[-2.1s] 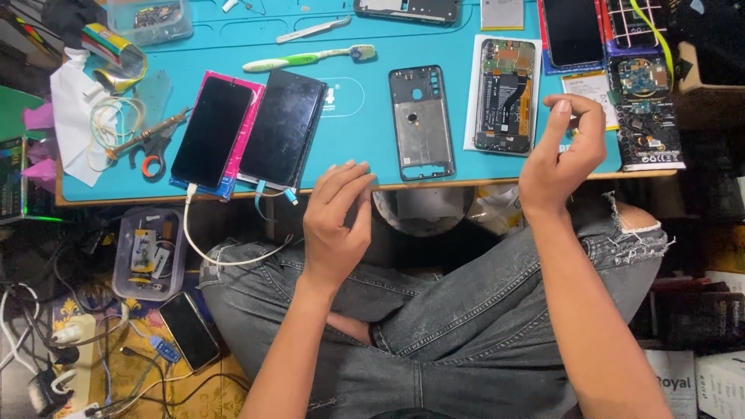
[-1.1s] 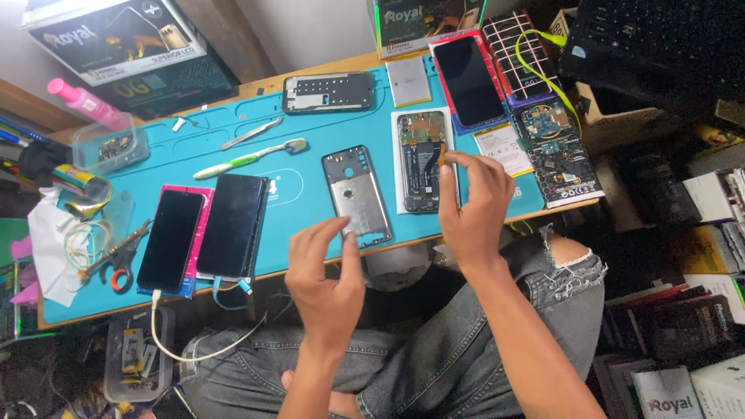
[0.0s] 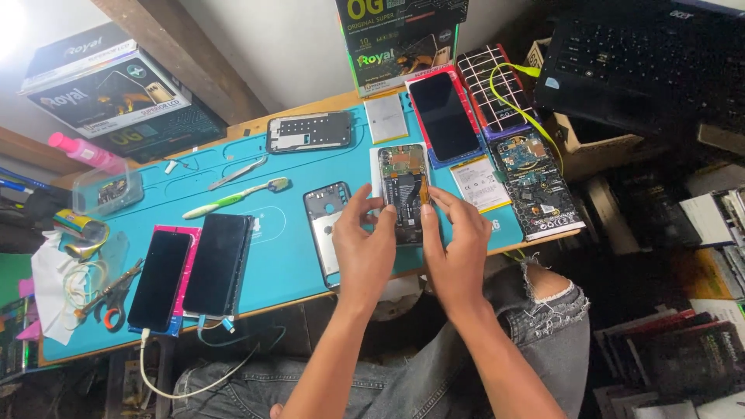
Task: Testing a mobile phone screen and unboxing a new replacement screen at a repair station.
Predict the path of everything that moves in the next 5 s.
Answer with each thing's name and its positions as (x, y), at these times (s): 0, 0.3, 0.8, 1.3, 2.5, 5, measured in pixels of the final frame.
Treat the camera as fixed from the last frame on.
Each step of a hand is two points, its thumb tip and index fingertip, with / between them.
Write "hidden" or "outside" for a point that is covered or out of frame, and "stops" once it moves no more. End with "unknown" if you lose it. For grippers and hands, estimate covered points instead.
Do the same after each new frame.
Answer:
left hand: (389, 210)/(369, 188) (381, 216)/(361, 186) (283, 232)/(292, 219) (291, 236)/(297, 228) (302, 235)/(305, 228) unknown
right hand: (426, 208)/(428, 193) (423, 211)/(426, 193) (454, 203)/(439, 195) (452, 196)/(441, 191) (586, 193)/(577, 181) (614, 125)/(651, 97)

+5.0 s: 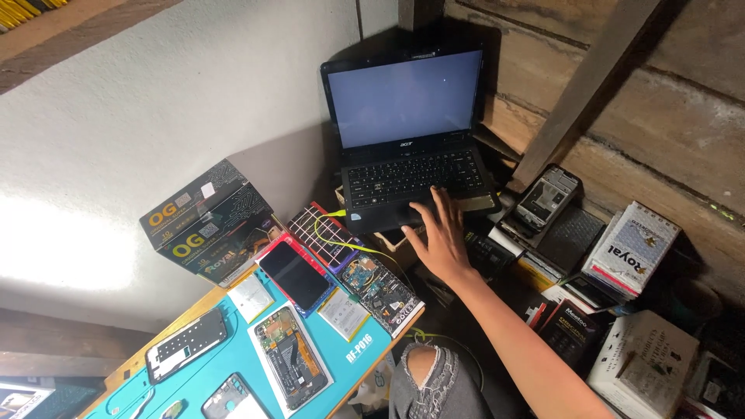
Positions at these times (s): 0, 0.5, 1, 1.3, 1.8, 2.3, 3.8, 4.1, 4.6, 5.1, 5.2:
right hand: (405, 229)/(413, 205) (404, 230)/(415, 204) (406, 248)/(404, 255) (318, 365)/(318, 360) (311, 372)/(309, 361) (309, 367)/(307, 363) (316, 362)/(310, 362) (320, 357)/(313, 358) (323, 356)/(315, 357) stops

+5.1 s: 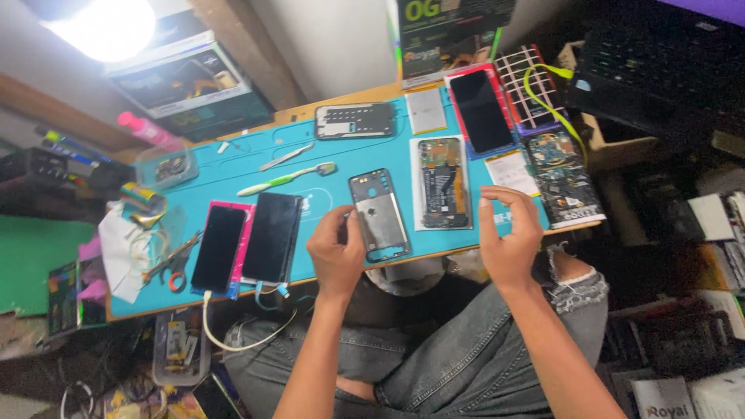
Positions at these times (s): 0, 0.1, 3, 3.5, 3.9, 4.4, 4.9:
white Royal sleeve with gold print: hidden hidden outside outside (555, 336) (486, 339) (498, 322)
black phone back cover: hidden hidden hidden hidden (552, 336) (477, 352) (424, 316)
right hand: (486, 199)/(481, 198) (486, 199)/(482, 198) outside outside outside/(574, 286) (465, 371)/(477, 286) (453, 348)/(473, 277)

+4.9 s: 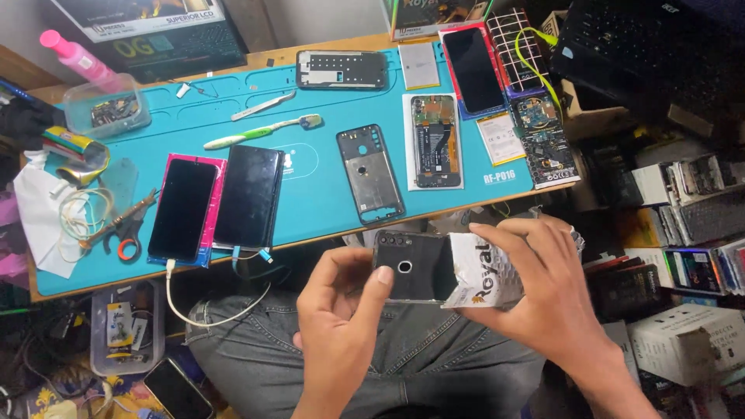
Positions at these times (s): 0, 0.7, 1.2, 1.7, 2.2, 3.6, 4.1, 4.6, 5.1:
white Royal sleeve with gold print: (501, 270) (499, 269) (523, 287) (529, 292) (501, 278) (352, 253) (403, 259) (480, 256) (489, 252)
black phone back cover: (428, 268) (380, 256) (356, 259) (361, 264) (385, 255) (271, 227) (340, 232) (443, 224) (452, 220)
left hand: (384, 274)/(382, 264) (332, 254)/(323, 241) (308, 258)/(290, 243) (309, 260)/(290, 242) (333, 253)/(316, 234) (303, 243)/(271, 213) (372, 244)/(339, 210) (362, 156)/(335, 127) (360, 165)/(325, 142)
right hand: (453, 300)/(477, 227) (454, 307)/(488, 226) (468, 318)/(530, 252) (470, 324)/(542, 263) (456, 315)/(498, 234) unknown

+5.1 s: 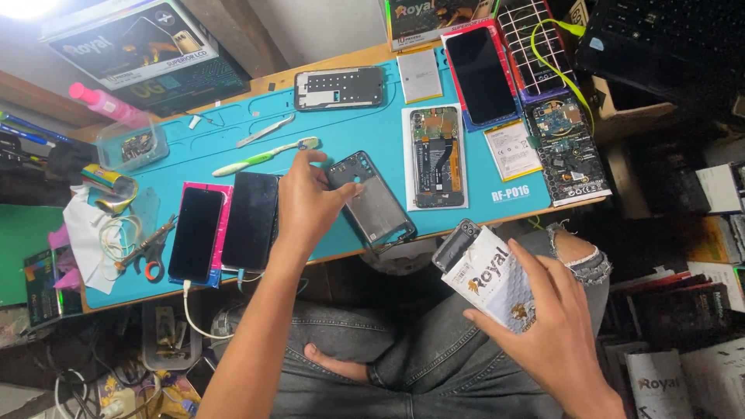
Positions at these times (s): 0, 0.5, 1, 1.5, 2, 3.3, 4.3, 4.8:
grey phone midframe: (370, 200) (353, 216) (338, 256) (384, 282) (392, 268) (441, 266) hidden hidden
white Royal sleeve with gold print: (496, 282) (475, 289) (432, 304) (433, 305) (429, 307) (478, 298) outside outside
black phone back cover: (456, 246) (431, 257) (394, 276) hidden hidden hidden hidden hidden
left hand: (361, 187)/(327, 164) (322, 208)/(307, 187) (303, 253)/(285, 230) (350, 280)/(345, 259) (367, 292)/(377, 273) (428, 295)/(439, 283) unknown
right hand: (472, 317)/(515, 242) (455, 322)/(485, 252) (416, 338)/(443, 264) (422, 340)/(444, 266) (423, 338)/(444, 266) (437, 320)/(473, 253) outside outside

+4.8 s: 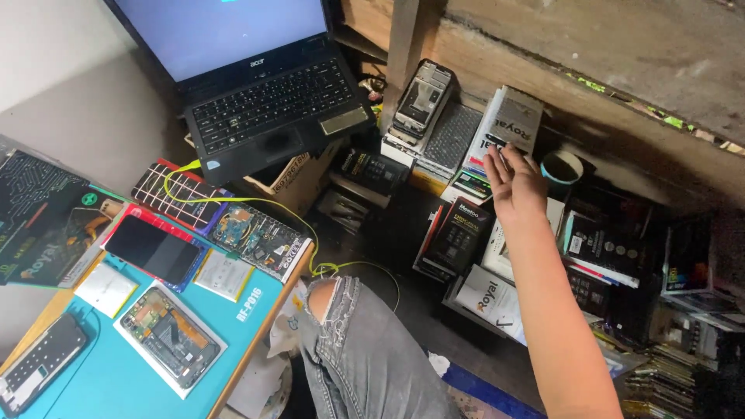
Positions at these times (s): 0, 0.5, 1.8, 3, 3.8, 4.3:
opened phone with exposed battery: (170, 338) (170, 338) (170, 337) outside outside outside
white Royal sleeve with hammer print: (150, 360) (150, 360) (150, 360) (168, 346) (165, 374) (184, 384)
right hand: (506, 148)/(513, 151) (505, 169)/(504, 165) (198, 381)/(175, 350) (169, 402)/(159, 362) (104, 408)/(96, 372) (110, 355)/(102, 396)

